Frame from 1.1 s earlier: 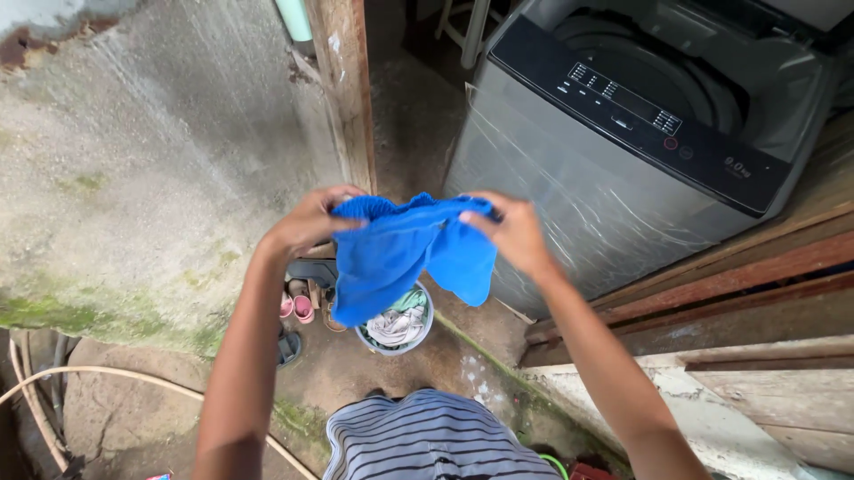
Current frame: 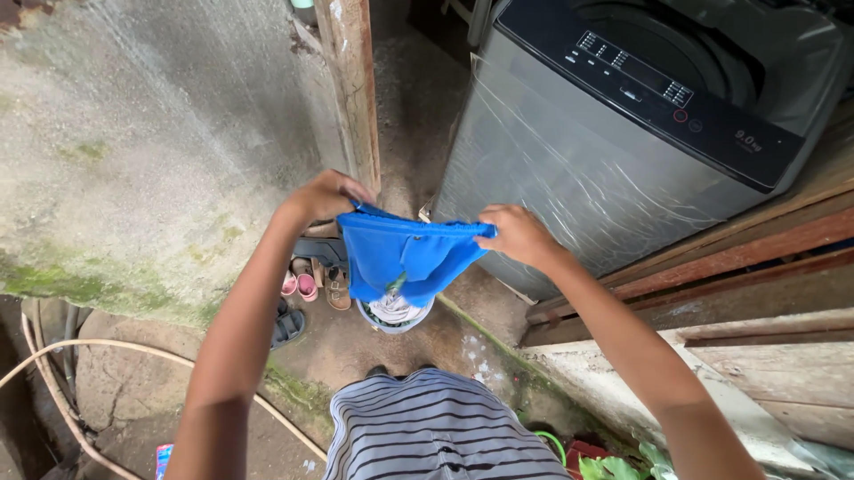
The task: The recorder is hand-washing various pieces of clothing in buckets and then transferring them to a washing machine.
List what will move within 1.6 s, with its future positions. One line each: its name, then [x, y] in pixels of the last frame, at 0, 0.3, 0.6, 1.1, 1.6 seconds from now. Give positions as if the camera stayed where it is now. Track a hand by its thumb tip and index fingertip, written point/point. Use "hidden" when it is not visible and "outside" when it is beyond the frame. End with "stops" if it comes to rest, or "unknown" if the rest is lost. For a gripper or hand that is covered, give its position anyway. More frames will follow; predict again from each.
blue shorts: [407, 256] [413, 247] [417, 250] [402, 165] [470, 175]
left hand: [354, 212]/[372, 202] [371, 197]/[372, 206] [444, 170]/[440, 184] [412, 243]/[380, 174] [394, 177]/[409, 173]
right hand: [477, 243]/[484, 230] [473, 228]/[471, 217] [411, 233]/[433, 186] [409, 133]/[414, 123] [541, 164]/[551, 158]

